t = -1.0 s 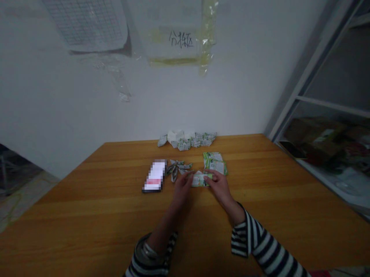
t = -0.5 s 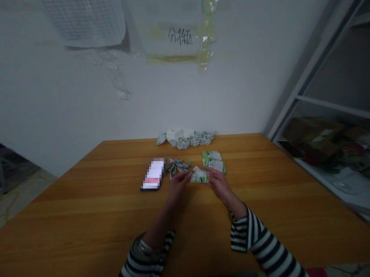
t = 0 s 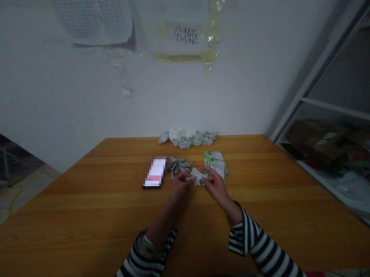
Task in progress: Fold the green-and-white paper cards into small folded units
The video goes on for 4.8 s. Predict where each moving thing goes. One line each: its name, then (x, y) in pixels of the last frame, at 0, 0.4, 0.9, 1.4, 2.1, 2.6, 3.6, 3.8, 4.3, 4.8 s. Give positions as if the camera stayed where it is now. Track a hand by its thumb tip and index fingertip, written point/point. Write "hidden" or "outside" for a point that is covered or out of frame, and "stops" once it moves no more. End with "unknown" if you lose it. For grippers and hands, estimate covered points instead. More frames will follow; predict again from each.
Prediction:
left hand: (196, 178)/(193, 177) (200, 180)/(197, 171) (199, 181)/(200, 179) (202, 179)/(205, 185) (197, 182)/(199, 171) (200, 179)/(202, 173) (207, 186)/(207, 170) (205, 182)/(206, 172) (199, 181)/(200, 171) (193, 183)/(198, 170)
right hand: (202, 179)/(200, 171) (202, 181)/(201, 172) (207, 177)/(204, 179) (204, 176)/(205, 177) (198, 180)/(200, 167) (200, 179)/(200, 179) (204, 177)/(205, 178) (203, 178)/(204, 180) (199, 182)/(197, 179) (203, 183)/(198, 180)

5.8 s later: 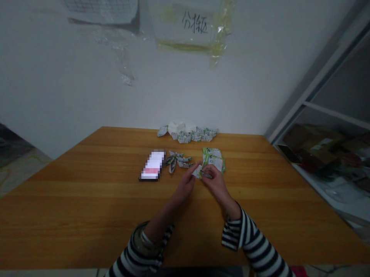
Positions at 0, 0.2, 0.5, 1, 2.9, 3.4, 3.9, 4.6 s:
left hand: (197, 176)/(200, 163) (200, 177)/(205, 166) (198, 176)/(201, 164) (194, 168)/(198, 163) (200, 180)/(206, 170) (199, 175)/(199, 166) (196, 173)/(196, 177) (198, 171)/(198, 170)

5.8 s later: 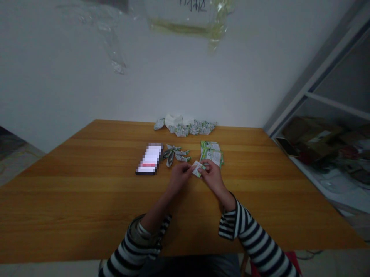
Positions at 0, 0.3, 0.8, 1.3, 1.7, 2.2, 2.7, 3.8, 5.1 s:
left hand: (195, 167)/(193, 173) (196, 166)/(195, 162) (200, 178)/(201, 165) (199, 174)/(201, 168) (198, 171)/(199, 170) (197, 168)/(197, 165) (199, 170)/(198, 163) (193, 165)/(192, 166) (196, 164)/(196, 167)
right hand: (197, 169)/(200, 165) (198, 172)/(197, 161) (202, 175)/(200, 165) (203, 173)/(199, 168) (202, 169)/(202, 171) (201, 167)/(200, 167) (198, 169)/(197, 169) (194, 169)/(195, 162) (202, 165)/(200, 168)

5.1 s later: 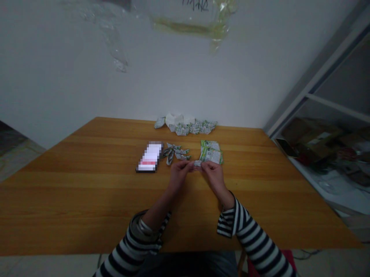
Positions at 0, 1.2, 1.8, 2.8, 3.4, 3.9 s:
left hand: (195, 163)/(195, 165) (195, 169)/(198, 167) (199, 169)/(204, 168) (201, 171)/(206, 167) (199, 169)/(203, 165) (200, 171)/(203, 164)
right hand: (201, 163)/(199, 167) (201, 163)/(200, 165) (202, 162)/(200, 165) (200, 164)/(199, 156) stops

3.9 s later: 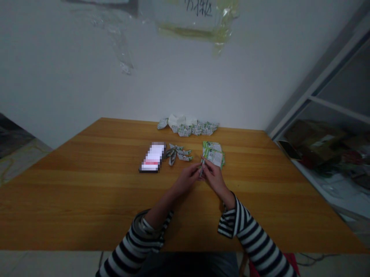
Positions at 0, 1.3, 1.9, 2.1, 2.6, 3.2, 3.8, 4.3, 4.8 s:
green-and-white paper card: (202, 168) (201, 168) (196, 165) (198, 167) (198, 166) (196, 169) (196, 165) (197, 169) (192, 164)
left hand: (203, 171)/(205, 165) (201, 167)/(204, 166) (197, 164)/(199, 162) (199, 165)/(200, 166) (197, 163)/(200, 164) (197, 165)/(200, 166) (191, 160)/(194, 161) (193, 165)/(198, 164) (185, 158)/(189, 159)
right hand: (203, 166)/(201, 157) (200, 168)/(198, 163) (197, 168)/(198, 165) (198, 167)/(200, 170) (199, 166)/(202, 170) (198, 167)/(197, 169) (203, 163)/(200, 163) (201, 165)/(199, 166) (202, 166)/(201, 168)

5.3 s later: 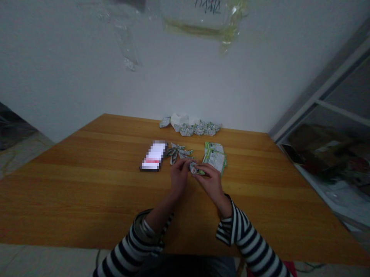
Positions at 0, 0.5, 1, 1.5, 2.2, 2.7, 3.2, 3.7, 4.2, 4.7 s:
green-and-white paper card: (197, 168) (196, 165) (201, 166) (201, 174) (199, 174) (198, 176) (200, 167) (200, 169) stops
left hand: (190, 160)/(194, 161) (190, 160)/(194, 162) (201, 171)/(198, 168) unknown
right hand: (193, 175)/(193, 167) (200, 167)/(200, 167) (205, 169)/(204, 168) (203, 175)/(199, 171) (200, 176)/(200, 175) (198, 177)/(201, 180) (201, 172)/(199, 168) (200, 171)/(198, 168) (201, 170)/(198, 168) (197, 174)/(198, 177)

